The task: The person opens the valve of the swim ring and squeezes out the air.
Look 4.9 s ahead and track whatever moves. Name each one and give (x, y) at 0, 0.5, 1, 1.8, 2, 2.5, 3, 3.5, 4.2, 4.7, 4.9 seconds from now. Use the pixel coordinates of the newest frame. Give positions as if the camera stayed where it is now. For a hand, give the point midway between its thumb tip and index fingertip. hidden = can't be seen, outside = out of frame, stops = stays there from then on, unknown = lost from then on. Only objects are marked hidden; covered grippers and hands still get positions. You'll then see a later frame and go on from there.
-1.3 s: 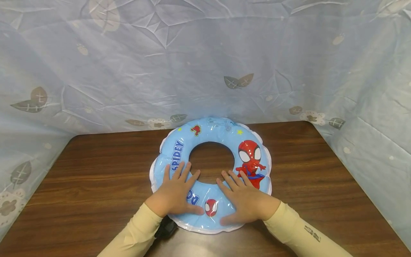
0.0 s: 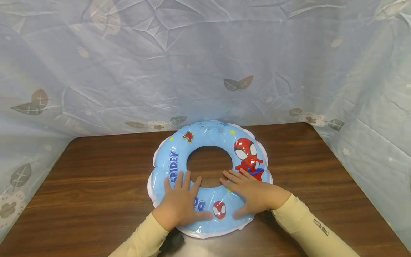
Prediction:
left hand: (206, 195) (202, 188) (197, 190) (198, 191) unknown
right hand: (225, 197) (225, 193) (212, 205) unknown

